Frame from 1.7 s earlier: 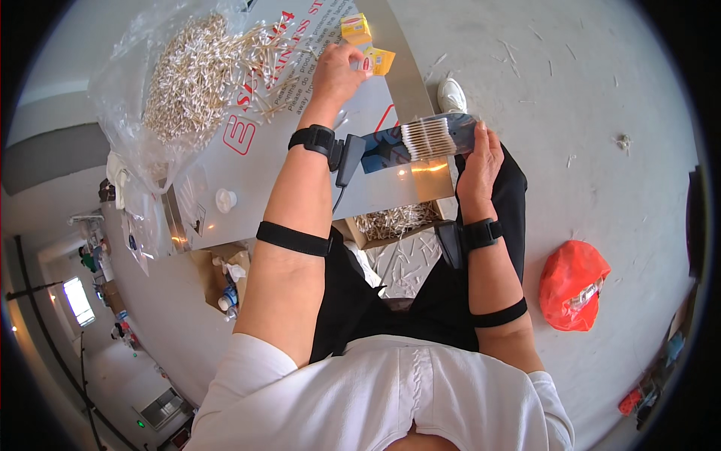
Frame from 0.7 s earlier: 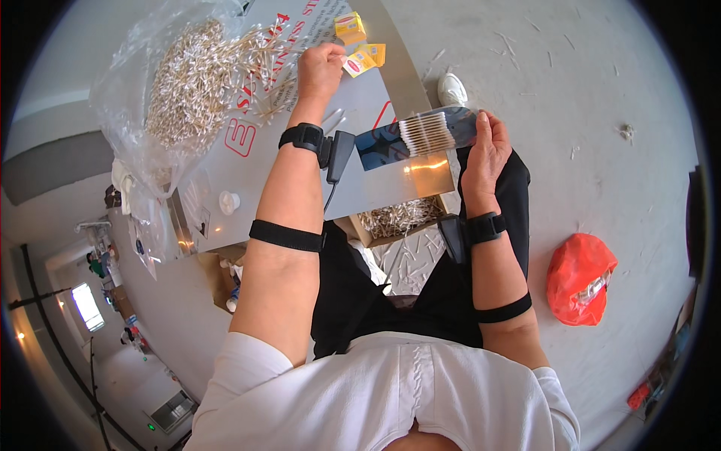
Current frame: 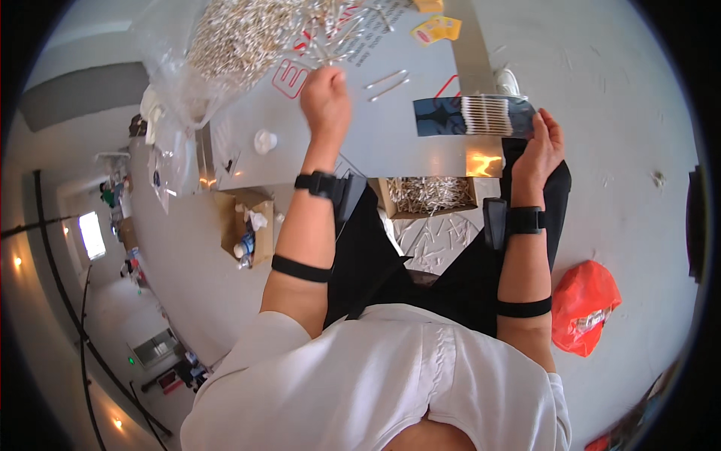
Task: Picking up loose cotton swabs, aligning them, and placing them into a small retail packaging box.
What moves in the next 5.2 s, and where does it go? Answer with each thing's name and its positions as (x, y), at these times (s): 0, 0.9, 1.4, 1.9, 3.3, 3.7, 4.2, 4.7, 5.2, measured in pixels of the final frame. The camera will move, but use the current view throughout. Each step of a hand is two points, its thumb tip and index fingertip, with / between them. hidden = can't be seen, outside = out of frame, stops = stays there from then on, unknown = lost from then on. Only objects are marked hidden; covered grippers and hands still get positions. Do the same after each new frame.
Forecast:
yellow label card: (427, 33) (427, 33) (427, 33) (424, 34) (467, 112) (473, 116) (473, 120) (485, 114) (488, 117)
left hand: (340, 75)/(336, 77) (268, 112)/(265, 120) (413, 36)/(396, 31) (409, 32)/(403, 28) (454, 99)/(447, 100) (456, 103)/(451, 104) (455, 105)/(449, 103) (467, 99)/(458, 98) (468, 99)/(461, 97)
right hand: (536, 114)/(538, 108) (527, 113)/(528, 108) (522, 115)/(524, 108) (516, 114)/(518, 109) (499, 100)/(503, 100) stops

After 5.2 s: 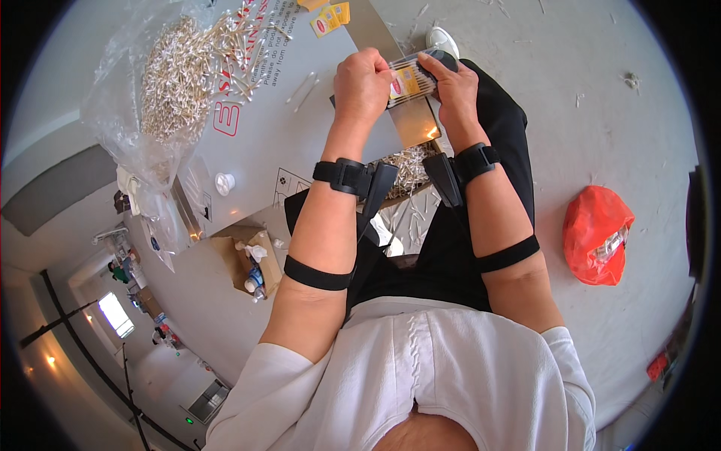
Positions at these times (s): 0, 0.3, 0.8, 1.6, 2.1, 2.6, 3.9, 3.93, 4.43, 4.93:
left hand: (389, 72)/(381, 73) (385, 86)/(361, 67) (415, 105)/(363, 71) (417, 124)/(383, 85) (427, 126)/(389, 86) unknown
right hand: (419, 55)/(424, 57) (421, 52)/(423, 57) (418, 52)/(423, 58) (428, 68)/(433, 77) (427, 71)/(429, 75) (434, 71)/(437, 83) (427, 60)/(431, 65) (426, 60)/(430, 64) (425, 57)/(428, 62) (421, 57)/(424, 60)

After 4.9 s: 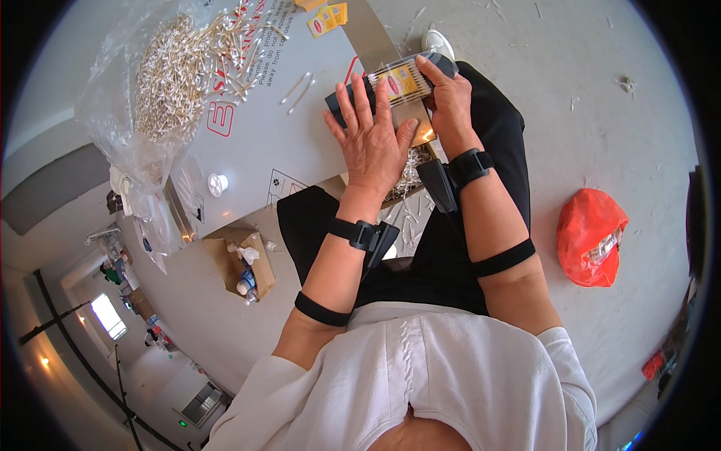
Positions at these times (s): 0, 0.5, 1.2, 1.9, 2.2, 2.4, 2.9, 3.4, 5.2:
dark blue patterned flat strip: (391, 86) (393, 84) (391, 88) (380, 93) stops
single cotton swab: hidden hidden hidden hidden hidden hidden hidden (291, 109) (271, 110)
left hand: (413, 121)/(380, 81) (406, 121)/(366, 83) (301, 100)/(288, 87) (251, 89)/(238, 91) (267, 85)/(260, 83) (282, 102)/(276, 103) (283, 91)/(277, 89) (290, 98)/(282, 100) (272, 101)/(259, 87)
right hand: (417, 59)/(420, 62) (436, 52)/(434, 62) (343, 110)/(340, 98) (330, 126)/(324, 116) stops

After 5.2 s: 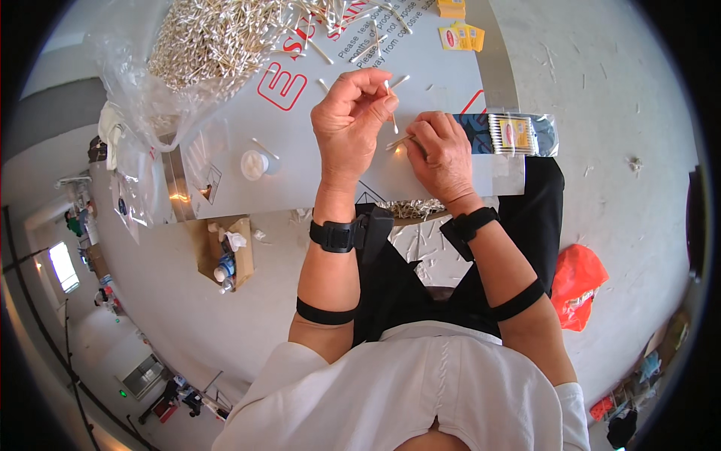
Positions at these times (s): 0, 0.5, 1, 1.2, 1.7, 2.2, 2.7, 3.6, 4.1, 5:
single cotton swab: (266, 149) (266, 149) (266, 149) (266, 149) (266, 149) (265, 148) (280, 131) hidden hidden hidden
left hand: (397, 98)/(389, 75) (419, 177)/(418, 172) (372, 150)/(370, 150) (363, 127)/(357, 128) (384, 207)/(380, 204) (300, 155)/(281, 160) (300, 137)/(287, 148) (377, 90)/(373, 89) (399, 115)/(396, 111) (353, 28)/(341, 18)

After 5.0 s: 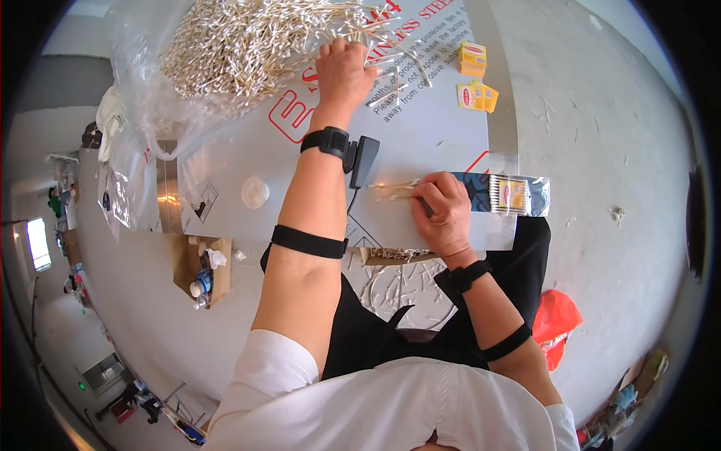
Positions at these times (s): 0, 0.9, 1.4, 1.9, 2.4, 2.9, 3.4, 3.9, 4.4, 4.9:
bunch of loose cotton swabs: hidden (406, 128) (406, 128) (409, 143) (402, 148) (402, 148) (410, 153) (396, 151) (396, 148) (411, 165)
left hand: (373, 67)/(364, 55) (350, 93)/(354, 91) (387, 99)/(362, 98) (400, 145)/(397, 140) (386, 133)/(390, 130) (376, 142)/(375, 139) (388, 155)/(385, 152) (370, 164)/(362, 162) (376, 145)/(368, 141) (363, 110)/(351, 112)

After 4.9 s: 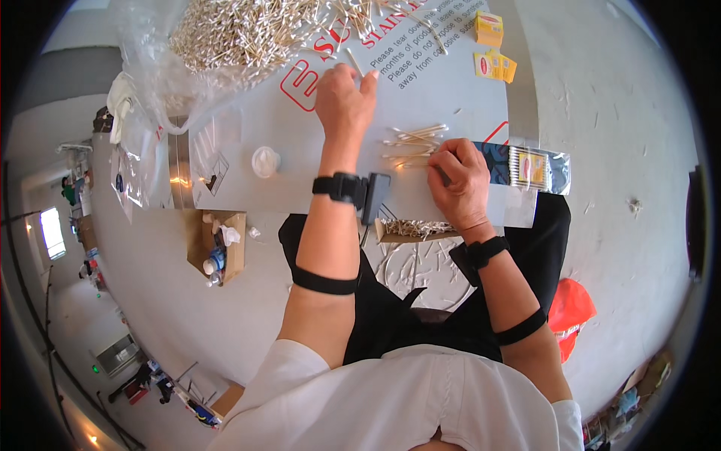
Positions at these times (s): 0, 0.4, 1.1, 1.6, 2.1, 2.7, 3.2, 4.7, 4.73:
bunch of loose cotton swabs: (419, 136) (419, 136) (422, 138) (429, 138) (423, 154) (440, 156) (438, 163) (445, 156) (444, 156)
left hand: (377, 82)/(364, 84) (410, 42)/(398, 44) (416, 138)/(413, 124) (444, 161)/(417, 109) (389, 135)/(368, 105) (384, 119)/(385, 91) (394, 133)/(397, 100) (452, 196)/(428, 141) (452, 195)/(429, 142)
right hand: (436, 169)/(438, 167) (435, 171)/(437, 168) (433, 165)/(437, 165) (471, 156)/(469, 145) (476, 131)/(468, 107) (482, 105)/(468, 86) (478, 133)/(468, 109) unknown

